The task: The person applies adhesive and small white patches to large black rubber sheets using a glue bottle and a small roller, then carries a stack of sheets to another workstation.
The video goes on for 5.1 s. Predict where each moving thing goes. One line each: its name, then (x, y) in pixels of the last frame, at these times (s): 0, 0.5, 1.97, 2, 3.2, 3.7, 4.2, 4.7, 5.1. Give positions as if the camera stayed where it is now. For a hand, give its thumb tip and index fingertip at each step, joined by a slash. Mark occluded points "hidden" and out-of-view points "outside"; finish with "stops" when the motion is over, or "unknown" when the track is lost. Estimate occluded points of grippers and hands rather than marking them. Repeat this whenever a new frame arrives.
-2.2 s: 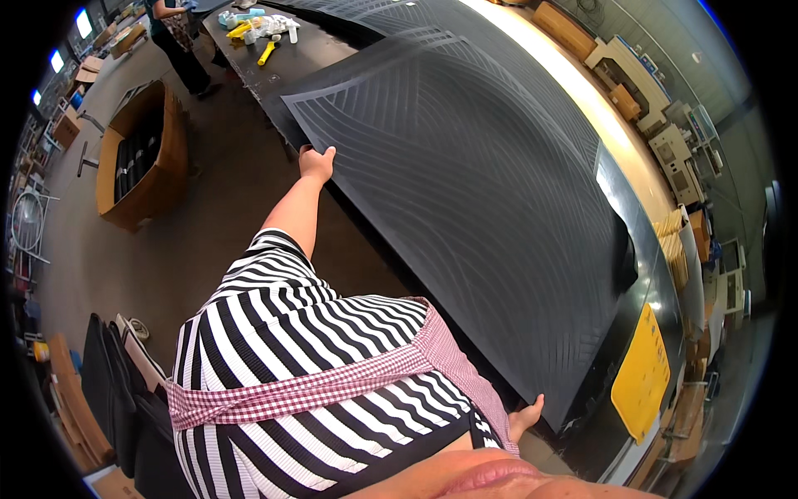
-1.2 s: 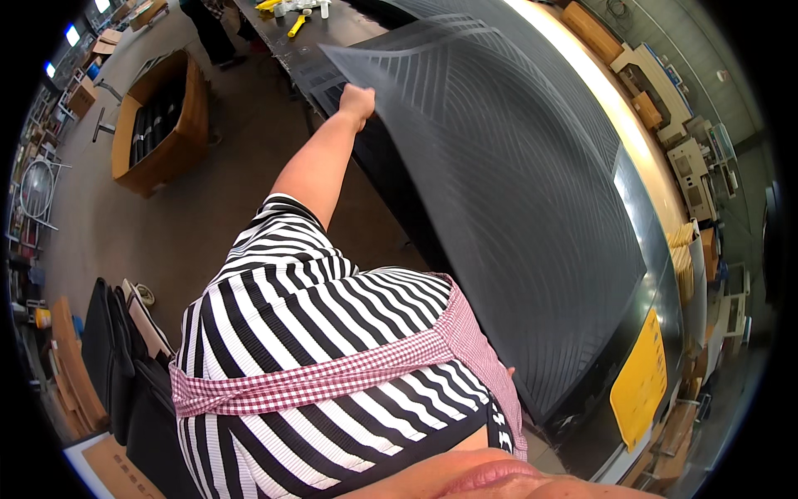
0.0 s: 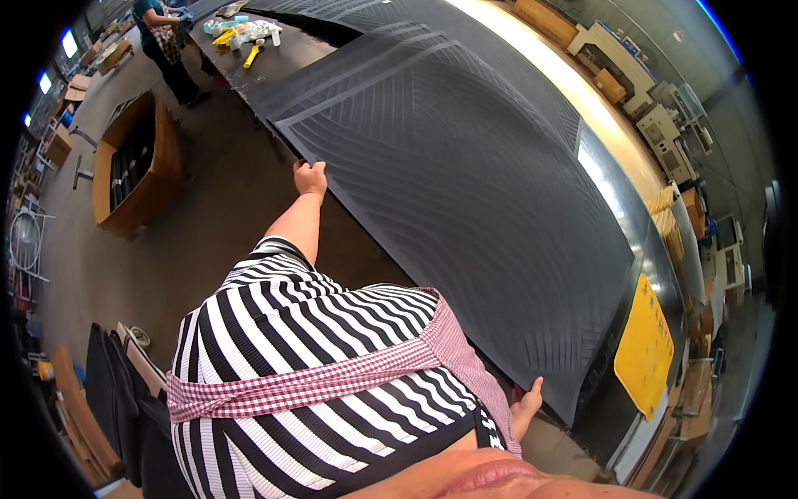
large black patterned rubber sheet: (474, 210) (476, 203) (457, 146) stops
left hand: (322, 161)/(317, 163) (331, 160)/(305, 166) (303, 116)/(299, 121) (302, 116)/(298, 121) (232, 102)/(231, 103) (239, 38)/(242, 39) (254, 43)/(255, 40) (258, 41)/(257, 39) (239, 21)/(242, 20)
right hand: (543, 377)/(531, 377) (544, 377)/(530, 382) (325, 184)/(341, 159) (325, 183)/(342, 159) (285, 117)/(288, 106) (291, 108)/(296, 102) (287, 114)/(293, 105) unknown

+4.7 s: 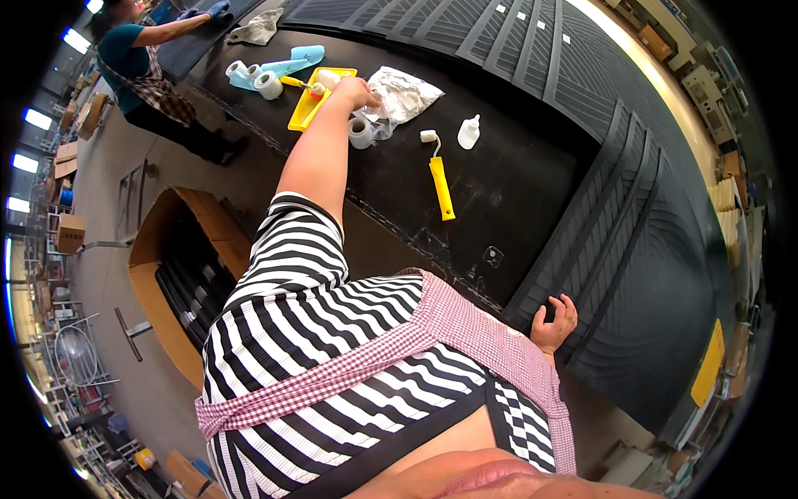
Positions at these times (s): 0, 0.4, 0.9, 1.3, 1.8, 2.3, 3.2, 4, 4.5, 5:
white glue bottle: (469, 132) (469, 132) (469, 132) (469, 132) (469, 132) (469, 132) (469, 132) (466, 129) (630, 279) (659, 295)
stack of small white labels: hidden (350, 94) (378, 142) (407, 164) (439, 225) (442, 218) (444, 210) (403, 228) (468, 245) (504, 234)
left hand: (375, 106)/(366, 99) (350, 86)/(355, 83) (383, 135)/(389, 134) (410, 172)/(422, 159) (438, 232)/(463, 190) (443, 218)/(462, 194) (443, 220)/(446, 228) (402, 238)/(405, 246) (466, 252)/(466, 263) (508, 238)/(504, 240)

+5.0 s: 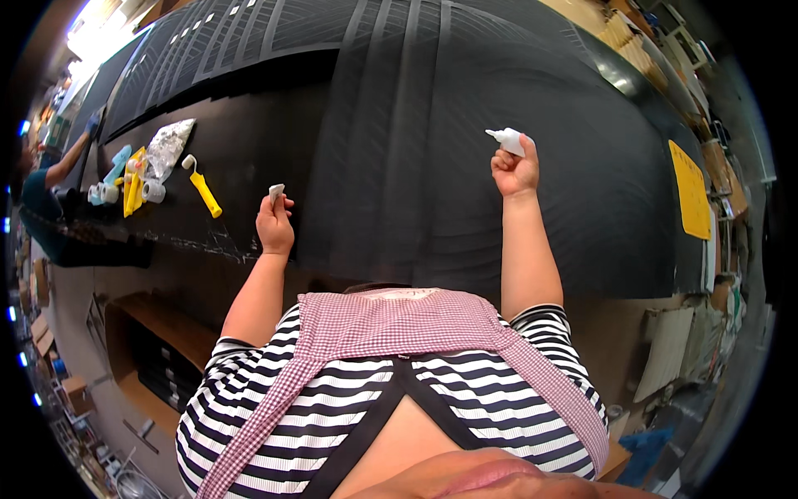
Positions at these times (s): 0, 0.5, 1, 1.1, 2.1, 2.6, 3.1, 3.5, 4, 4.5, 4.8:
white glue bottle: (510, 141) (482, 111) (485, 107) (482, 105) (481, 111) (488, 110) (492, 112) (489, 112) (488, 117) (484, 118) (492, 117)
right hand: (522, 134)/(512, 136) (474, 107)/(477, 109) (480, 99)/(477, 103) (476, 97)/(475, 103) (474, 106)/(472, 109) (483, 105)/(479, 109) (486, 105)/(486, 110) (482, 105)/(483, 111) (481, 112)/(481, 116) (477, 115)/(477, 117) (485, 111)/(482, 114)

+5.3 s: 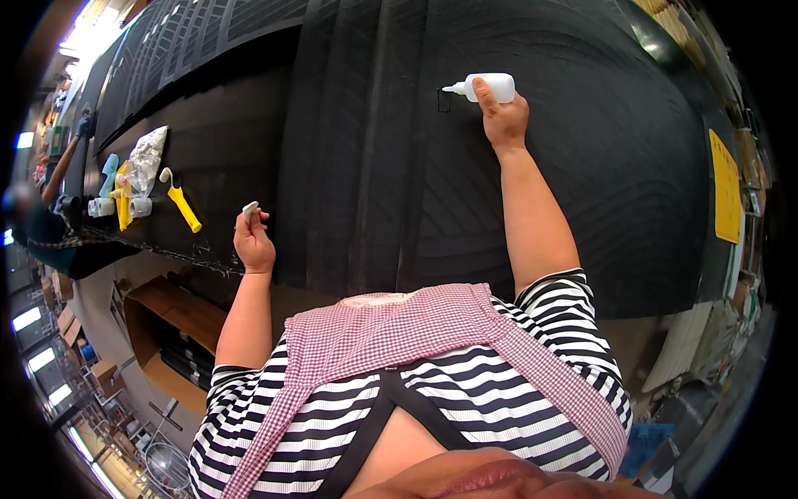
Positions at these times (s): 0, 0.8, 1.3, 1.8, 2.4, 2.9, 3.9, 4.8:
white glue bottle: (486, 87) (493, 93) (509, 88) (396, 142) (540, 131) stops
stack of small white labels: (251, 208) (250, 208) (251, 209) (254, 207) (253, 205) (360, 156) (362, 159) (368, 181)
single small white label: hidden hidden hidden hidden hidden hidden (452, 135) (444, 103)
left hand: (256, 212)/(258, 207) (256, 213)/(258, 206) (258, 212)/(261, 205) (260, 211)/(262, 204) (261, 207)/(265, 200) (369, 169)/(380, 174) (368, 169)/(377, 175) (372, 185)/(379, 183)
right hand: (478, 80)/(481, 84) (484, 86)/(485, 90) (513, 77)/(500, 79) (412, 128)/(401, 153) (548, 123)/(537, 130) (492, 141)/(464, 142) (459, 131)/(458, 124) (453, 92)/(453, 93)

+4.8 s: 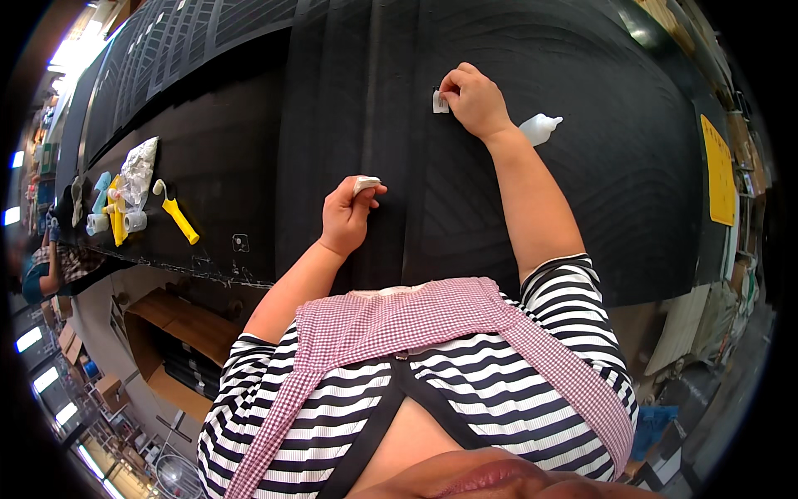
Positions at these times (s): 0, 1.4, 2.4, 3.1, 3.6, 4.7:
small yellow-handled roller: (176, 213) (176, 213) (461, 168) (455, 134) (458, 122) (467, 157)
stack of small white labels: (367, 183) (254, 158) (403, 224) (396, 232) stops
left hand: (372, 188)/(378, 185) (259, 171)/(259, 168) (399, 237)/(405, 230) (387, 233)/(392, 229) stops
right hand: (448, 90)/(448, 91) (441, 183)/(440, 181) (453, 182)/(454, 166) (461, 144)/(463, 116) (462, 124)/(464, 100) (467, 169)/(471, 139)

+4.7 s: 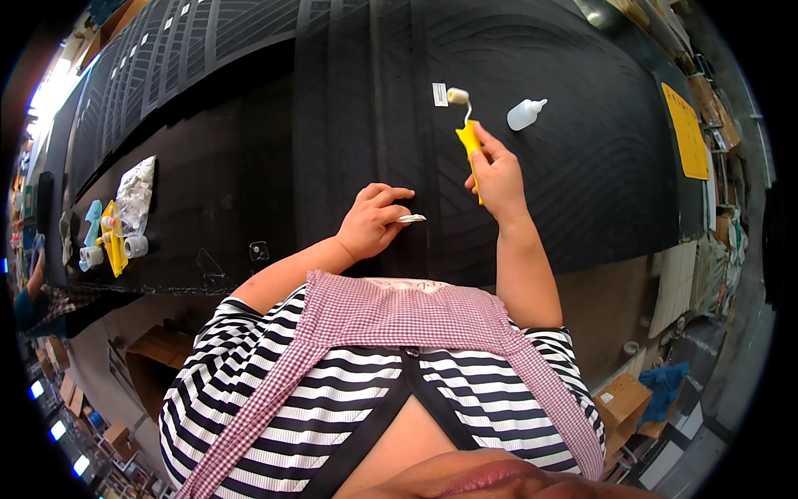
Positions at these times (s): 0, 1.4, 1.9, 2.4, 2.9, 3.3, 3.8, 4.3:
white glue bottle: (524, 115) (524, 115) (524, 115) (524, 115) (529, 109) (445, 95) (422, 71) (427, 72)
small yellow-handled roller: (470, 142) (455, 139) (466, 174) (395, 171) (291, 184) (297, 185) stops
stack of small white labels: (411, 218) (411, 219) (411, 217) (413, 199) (314, 202) (319, 202) (323, 205) (324, 207)
left hand: (403, 220)/(407, 216) (404, 222)/(407, 217) (405, 221)/(407, 216) (412, 212)/(422, 215) (326, 207)/(332, 202) (326, 206)/(332, 197) (331, 208)/(335, 204) (331, 209)/(334, 205)
right hand: (472, 152)/(470, 127) (460, 151)/(460, 126) (469, 184)/(472, 159) (405, 212)/(417, 194) (510, 107)/(532, 108) (446, 91)/(445, 88) (411, 74)/(433, 72) (418, 68)/(423, 72)

